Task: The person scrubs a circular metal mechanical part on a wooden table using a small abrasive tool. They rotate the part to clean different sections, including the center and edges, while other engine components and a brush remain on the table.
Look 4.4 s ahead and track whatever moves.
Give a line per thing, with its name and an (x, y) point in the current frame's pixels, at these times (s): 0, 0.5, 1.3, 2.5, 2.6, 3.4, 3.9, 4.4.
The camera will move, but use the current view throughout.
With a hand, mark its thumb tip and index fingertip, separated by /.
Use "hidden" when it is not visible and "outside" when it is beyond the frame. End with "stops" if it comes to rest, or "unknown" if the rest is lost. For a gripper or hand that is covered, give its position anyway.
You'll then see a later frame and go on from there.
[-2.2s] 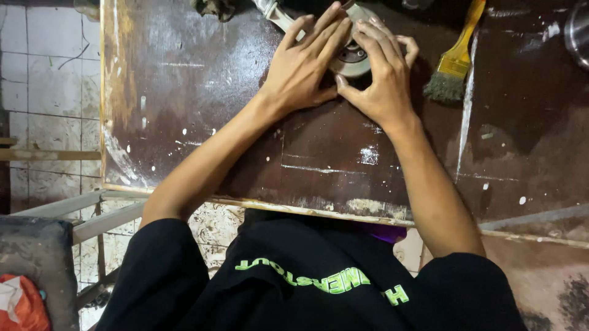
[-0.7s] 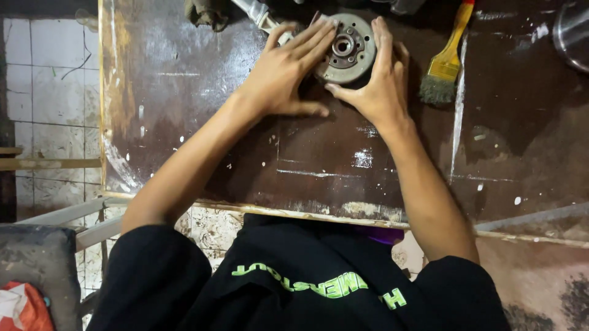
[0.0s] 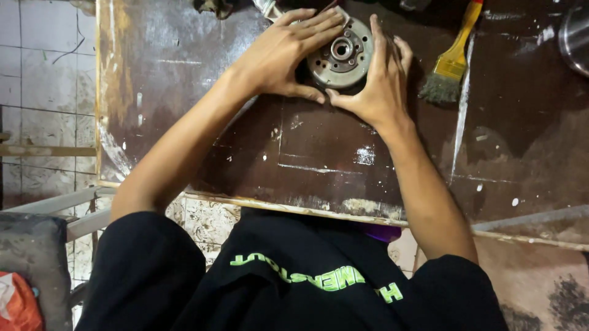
round metal flywheel with holes: (341, 52) (346, 48) (355, 33) (345, 45) stops
folded piece of sandpaper: (339, 15) (322, 46) (333, 11) (335, 13) (334, 14) (328, 23) hidden hidden
left hand: (319, 106)/(340, 21) (328, 131)/(331, 60) (347, 105)/(338, 17) (343, 97)/(334, 10) (347, 94)/(335, 7) (339, 113)/(328, 27) (347, 99)/(341, 6) (358, 83)/(337, 7)
right hand: (330, 94)/(376, 17) (337, 84)/(372, 21) (343, 73)/(381, 18) (336, 88)/(354, 28) (332, 81)/(357, 28) (342, 83)/(359, 32) (341, 88)/(359, 28) (343, 77)/(360, 30)

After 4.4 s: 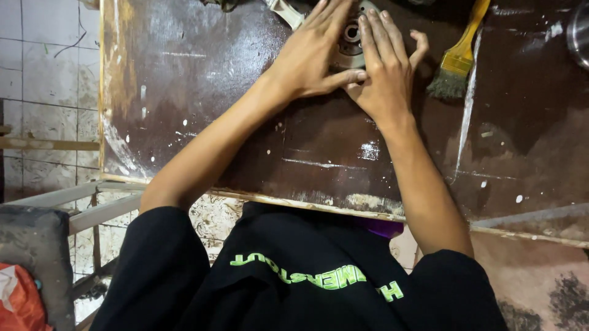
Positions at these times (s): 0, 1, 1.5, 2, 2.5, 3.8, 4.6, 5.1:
round metal flywheel with holes: (352, 35) (352, 35) (352, 39) (354, 38) (365, 26) (353, 33) stops
folded piece of sandpaper: hidden (329, 23) (351, 9) (352, 9) hidden (331, 37) (348, 40) (377, 33)
left hand: (364, 75)/outside (350, 111)/(323, 29) (351, 92)/(344, 10) (344, 92)/(342, 12) (355, 84)/outside (363, 125)/(333, 44) (326, 68)/(339, 40) (348, 63)/(330, 5)
right hand: (349, 69)/(366, 21) (345, 79)/(367, 17) (344, 82)/(367, 20) (343, 85)/(368, 18) (346, 67)/(389, 3) (350, 69)/(386, 40) (355, 73)/(362, 44) (377, 57)/(377, 37)

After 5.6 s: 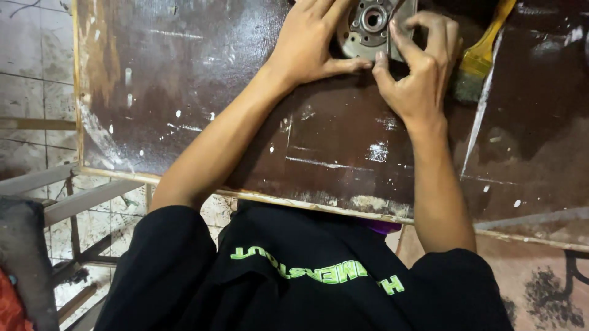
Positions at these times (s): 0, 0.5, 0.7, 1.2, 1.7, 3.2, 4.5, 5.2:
folded piece of sandpaper: (401, 28) (404, 30) (396, 20) (399, 17) outside (405, 6) (400, 29) (397, 36)
right hand: (387, 59)/(392, 33) (382, 67)/(393, 40) (375, 51)/(401, 4) (384, 35)/outside (393, 21)/outside (372, 61)/(407, 10) (400, 66)/(399, 43) (412, 63)/(392, 37)

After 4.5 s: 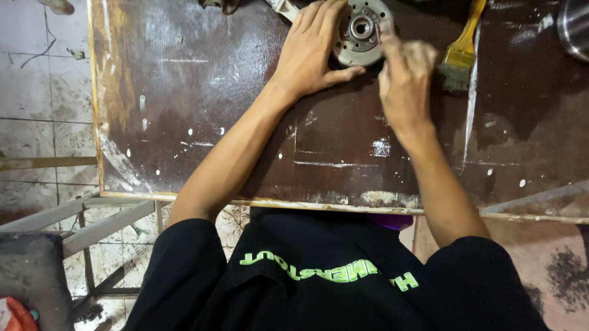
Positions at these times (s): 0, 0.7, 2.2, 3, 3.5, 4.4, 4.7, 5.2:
folded piece of sandpaper: (385, 32) (383, 38) (379, 28) (387, 31) (387, 31) (369, 55) (346, 54) (344, 66)
left hand: (361, 70)/outside (358, 72)/(335, 1) (357, 74)/(331, 1) (357, 75)/(328, 1) (356, 74)/outside (350, 78)/(324, 2) (343, 79)/(322, 1) (343, 80)/(326, 3)
right hand: (390, 66)/(386, 44) (400, 61)/(379, 40) (384, 39)/(380, 38) (384, 45)/(387, 26) (394, 53)/(382, 35) (372, 81)/(361, 56) (345, 86)/(341, 49) (343, 76)/(342, 55)

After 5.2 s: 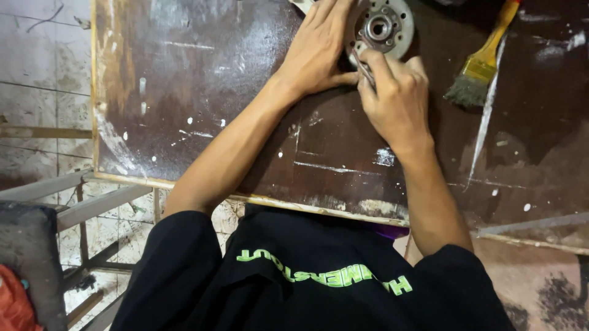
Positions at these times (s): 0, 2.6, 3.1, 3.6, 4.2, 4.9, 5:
folded piece of sandpaper: (363, 64) hidden hidden hidden (397, 46) (392, 48) (376, 65)
left hand: (359, 78)/outside (367, 73)/outside (370, 73)/outside (364, 74)/(364, 1) stops

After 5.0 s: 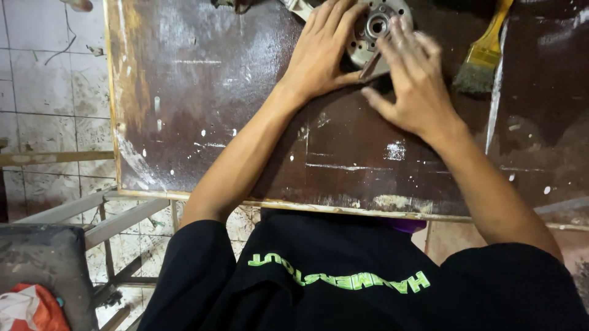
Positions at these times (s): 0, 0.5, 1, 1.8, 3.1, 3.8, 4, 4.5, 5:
folded piece of sandpaper: (376, 63) (406, 21) (392, 53) (401, 16) outside (369, 1) (379, 15) (365, 27) (360, 50)
left hand: (362, 74)/(360, 2) (366, 76)/(358, 1) (365, 73)/(354, 1) (365, 74)/outside (361, 76)/outside (361, 71)/outside (362, 76)/outside (359, 72)/outside (356, 68)/outside
right hand: (371, 84)/(394, 27) (388, 57)/(404, 26) (390, 66)/(394, 29) (397, 35)/(393, 10) outside (373, 33)/(387, 9) (369, 39)/(387, 19) (364, 60)/(363, 49) (367, 63)/(368, 51)

